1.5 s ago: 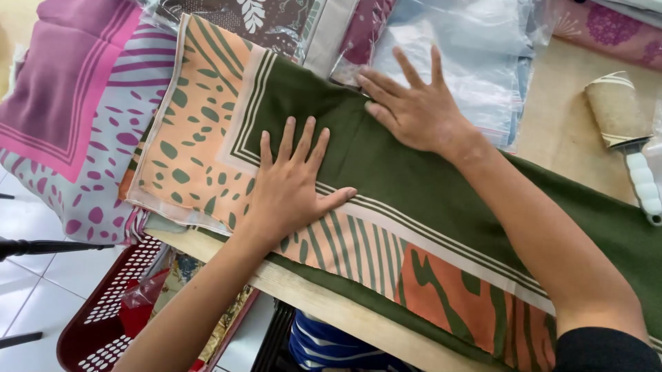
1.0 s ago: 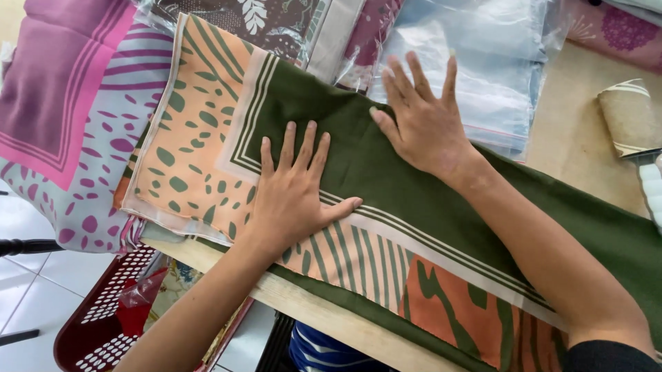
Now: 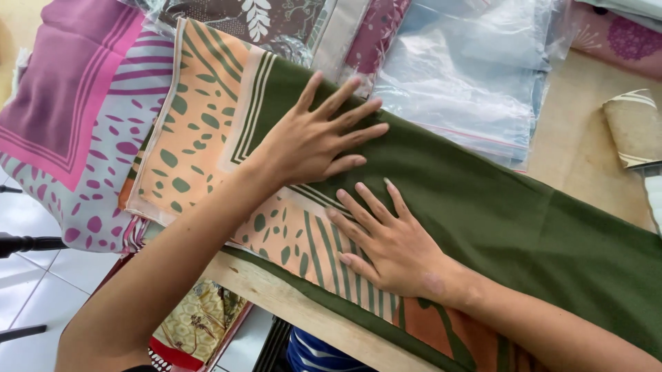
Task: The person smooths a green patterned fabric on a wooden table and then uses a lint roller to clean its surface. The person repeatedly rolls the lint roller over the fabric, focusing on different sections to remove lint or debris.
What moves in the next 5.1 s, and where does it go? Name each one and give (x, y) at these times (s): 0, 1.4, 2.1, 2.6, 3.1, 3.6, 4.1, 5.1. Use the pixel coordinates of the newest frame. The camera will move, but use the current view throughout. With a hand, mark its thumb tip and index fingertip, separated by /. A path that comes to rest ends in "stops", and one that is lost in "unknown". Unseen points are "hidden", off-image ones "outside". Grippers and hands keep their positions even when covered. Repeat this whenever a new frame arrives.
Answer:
left hand: (368, 165)/(392, 125) (392, 147)/(429, 73) (419, 164)/(445, 142) (417, 164)/(442, 147) (419, 174)/(441, 149) (445, 346)/(478, 304) stops
right hand: (341, 258)/(327, 211) (343, 258)/(330, 212) outside/(325, 352) (407, 257)/(402, 206) (489, 168)/(491, 126) (481, 125)/(515, 72) (438, 179)/(470, 91) (465, 167)/(497, 93)

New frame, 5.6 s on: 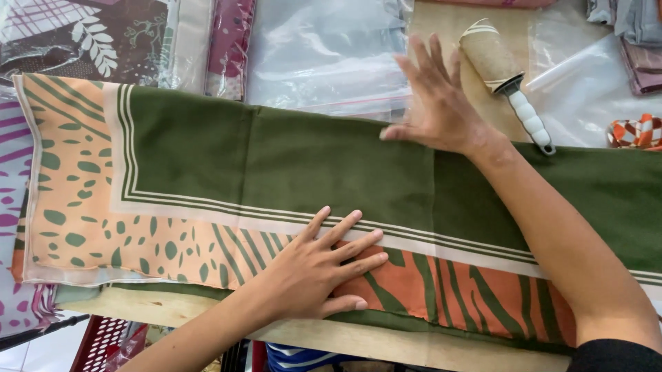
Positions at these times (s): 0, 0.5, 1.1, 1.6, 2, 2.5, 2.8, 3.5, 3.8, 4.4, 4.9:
lint roller: (504, 77) (504, 77) (504, 77) (504, 77) (504, 77) (504, 77) (504, 77) (504, 77) (504, 77) (644, 95) outside
left hand: (366, 305)/(387, 256) (366, 308)/(391, 260) (368, 308)/(393, 259) (368, 309)/(394, 260) (369, 308)/(394, 259) (420, 195)/(431, 187) (463, 186)/(466, 172) (451, 227)/(468, 138) (455, 227)/(472, 135) (518, 210)/(529, 182) (579, 233)/(603, 134)
right hand: (385, 138)/(397, 53) (424, 107)/(443, 59) (413, 133)/(425, 69) (417, 197)/(409, 101) (408, 192)/(403, 108) (462, 169)/(467, 128) (502, 191)/(501, 161) (481, 216)/(470, 177) (520, 157)/(532, 136) outside/(639, 119) outside

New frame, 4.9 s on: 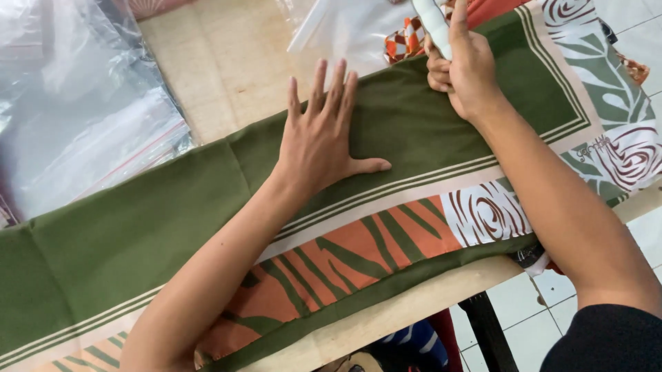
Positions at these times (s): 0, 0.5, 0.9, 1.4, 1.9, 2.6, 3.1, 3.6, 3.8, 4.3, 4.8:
lint roller: (431, 21) (424, 15) (420, 7) outside (423, 6) outside outside outside outside outside hidden
left hand: (393, 169)/(354, 72) (399, 188)/(414, 126) (394, 175)/(405, 122) (420, 337)/(438, 291) (435, 305)/(436, 245) (397, 144)/(368, 60) (404, 181)/(417, 125) (433, 82)/(425, 83) (431, 97)/(410, 45) (433, 97)/(399, 42) (446, 115)/(427, 59)
right hand: (460, 11)/(427, 52) (456, 12)/(428, 57) (454, 14)/(427, 57) (451, 16)/(428, 56) (450, 13)/(429, 55) (458, 10)/(433, 54) outside/(452, 36) outside/(455, 36) outside/(457, 31) outside/(459, 34) outside

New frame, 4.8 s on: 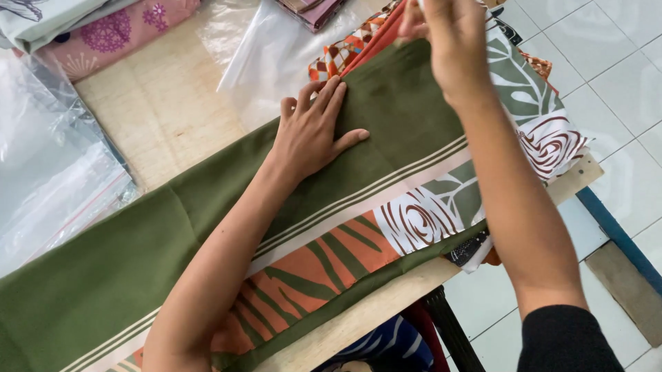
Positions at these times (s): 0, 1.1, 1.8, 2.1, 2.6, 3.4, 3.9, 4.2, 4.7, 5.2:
lint roller: hidden (521, 65) (477, 85) (495, 56) (480, 66) (431, 97) (469, 56) (509, 40) (454, 107) (542, 54)
left hand: (367, 133)/(341, 84) (442, 80)/(427, 74) (503, 189)/(510, 150) (500, 190)/(511, 152) (502, 189)/(512, 150) (402, 133)/(380, 84) (401, 133)/(380, 85) (402, 134)/(380, 85) (401, 135)/(373, 80) (401, 135)/(372, 80)
right hand: outside/(412, 10) (564, 105)/(563, 132) (521, 112)/(555, 139) (526, 81)/(563, 118) (525, 103)/(544, 132) (474, 133)/(491, 138) (501, 93)/(524, 113) (532, 76)/(549, 98) (500, 145)/(521, 152) (568, 90)/(589, 120)

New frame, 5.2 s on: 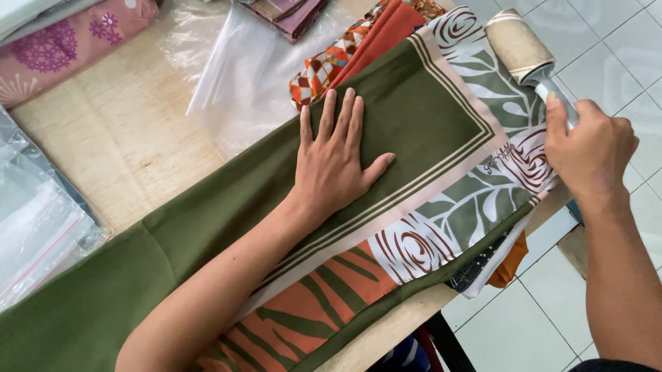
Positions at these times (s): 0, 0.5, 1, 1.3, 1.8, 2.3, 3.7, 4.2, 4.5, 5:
lint roller: (529, 62) (451, 113) (516, 66) (483, 83) (487, 82) (433, 100) (487, 63) (490, 75) (448, 129) (531, 71)
right hand: (555, 101)/(575, 129) (493, 158)/(515, 172) (545, 105)/(558, 129) (528, 137)/(541, 161) (519, 122)/(542, 145) (477, 142)/(501, 154) (510, 106)/(532, 128) (523, 126)/(534, 153) (489, 176)/(511, 191) (554, 111)/(571, 140)

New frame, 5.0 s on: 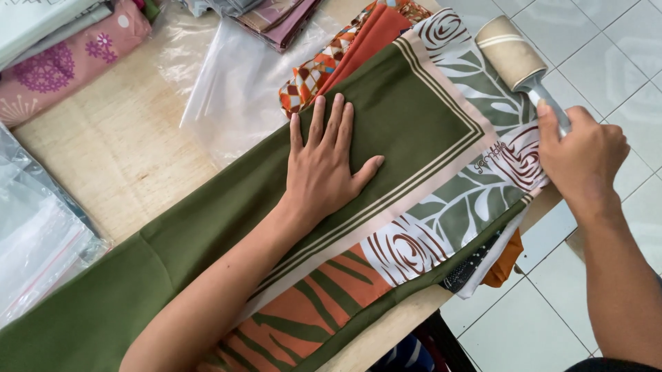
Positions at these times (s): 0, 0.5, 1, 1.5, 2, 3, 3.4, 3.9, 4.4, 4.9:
lint roller: (520, 68) (428, 130) (515, 61) (431, 160) (489, 94) (487, 126) (446, 168) (489, 116) (490, 154) (500, 112)
left hand: (381, 158)/(350, 103) (384, 157)/(337, 101) (384, 157)/(336, 102) (411, 194)/(353, 116) (411, 196)/(352, 116) (430, 298)/(456, 242) stops
right hand: (545, 107)/(564, 135) (469, 173)/(490, 187) (545, 101)/(564, 129) (477, 204)/(504, 214) (523, 133)/(547, 152) (529, 166)/(551, 189) (496, 219)/(505, 221) (528, 160)/(551, 186) (542, 202)/(549, 206) (541, 149)/(567, 179)

